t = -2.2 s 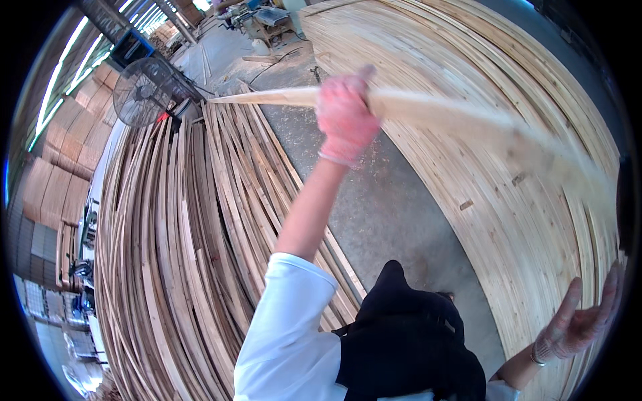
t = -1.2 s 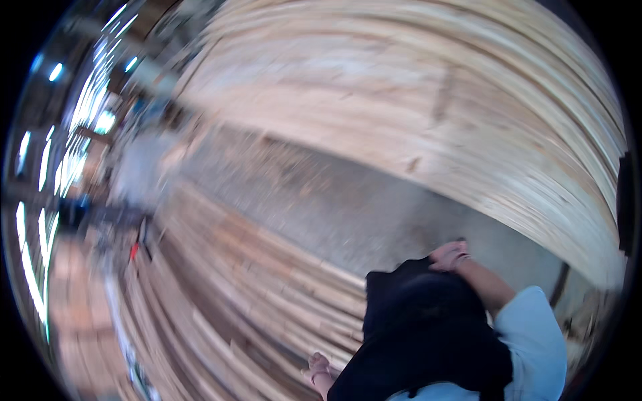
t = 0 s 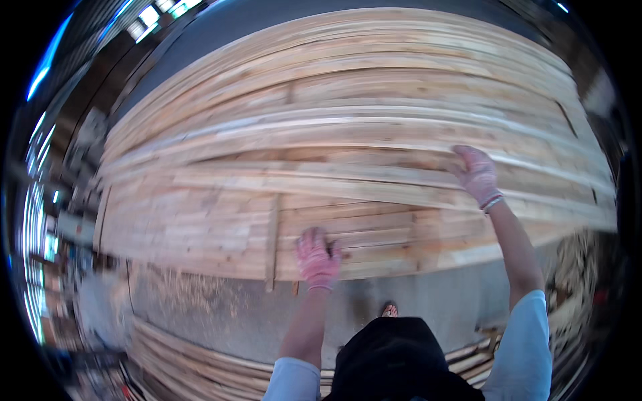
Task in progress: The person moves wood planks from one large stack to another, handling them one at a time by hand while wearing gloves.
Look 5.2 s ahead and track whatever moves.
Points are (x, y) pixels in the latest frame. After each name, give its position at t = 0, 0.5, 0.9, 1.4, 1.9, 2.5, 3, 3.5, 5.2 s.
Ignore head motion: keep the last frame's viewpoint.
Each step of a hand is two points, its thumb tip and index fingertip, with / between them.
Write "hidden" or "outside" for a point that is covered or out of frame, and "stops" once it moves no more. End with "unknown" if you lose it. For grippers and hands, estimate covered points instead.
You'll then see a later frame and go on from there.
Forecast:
long pale wood plank: (326, 140) (311, 143) (303, 192) (281, 288) (284, 328) (293, 315) (289, 329) (265, 314) hidden
left hand: (339, 244)/(322, 228) (344, 245)/(324, 229) (351, 245)/(326, 226) (340, 285)/(353, 280) (307, 327)/(319, 325) (271, 318)/(282, 313) (292, 330)/(303, 328) (196, 300)/(204, 299) (220, 300)/(229, 297)
right hand: (454, 168)/(456, 150) (450, 143)/(450, 128) (476, 213)/(478, 206) (494, 323)/(498, 314) (499, 332)/(502, 327) (462, 317)/(468, 306) (468, 308)/(473, 303) (448, 293)/(456, 300) (299, 318)/(302, 305)

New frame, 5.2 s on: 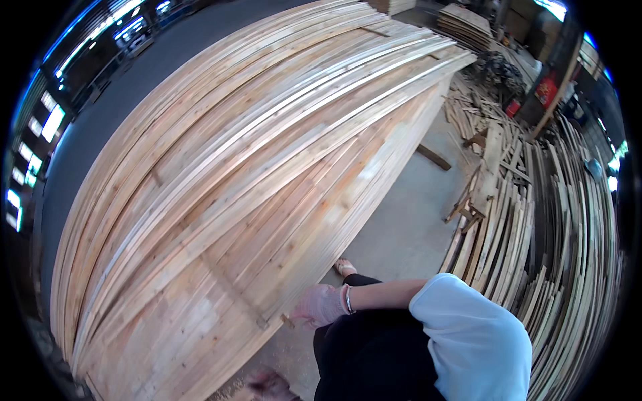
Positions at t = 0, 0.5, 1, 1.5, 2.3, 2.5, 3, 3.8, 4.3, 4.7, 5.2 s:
long pale wood plank: (233, 209) (220, 207) (194, 241) (211, 301) (224, 370) (237, 358) (270, 372) (300, 362) (278, 381) (246, 392) (275, 363)
left hand: (246, 383)/(250, 374) (252, 355)/(265, 354) (276, 367)/(287, 368) (248, 361)/(252, 344) (228, 369)/(230, 361) (242, 354)/(246, 347) (267, 369)/(272, 357) (345, 335)/(346, 319) outside/(254, 391) outside (299, 352)/(299, 344)
right hand: (307, 325)/(298, 315) (260, 180)/(260, 170) (263, 182)/(261, 169) (323, 243)/(312, 231) (428, 222)/(431, 214) (438, 204)/(439, 195) (451, 183)/(445, 173) (379, 216)/(390, 213) (418, 166)/(424, 161) (376, 201)/(387, 200) (290, 340)/(300, 328)

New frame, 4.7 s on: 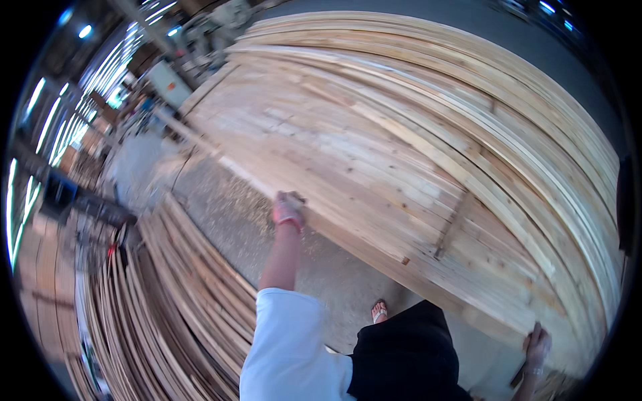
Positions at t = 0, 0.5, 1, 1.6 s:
long pale wood plank: (351, 244) (385, 268) (358, 255) (333, 225)
left hand: (277, 192)/(290, 194) (396, 288)/(401, 286) (337, 248)/(343, 253) (387, 267)/(396, 270)
right hand: (536, 328)/(533, 336) (430, 285)/(436, 290) (465, 309)/(472, 311) (471, 274)/(481, 256)

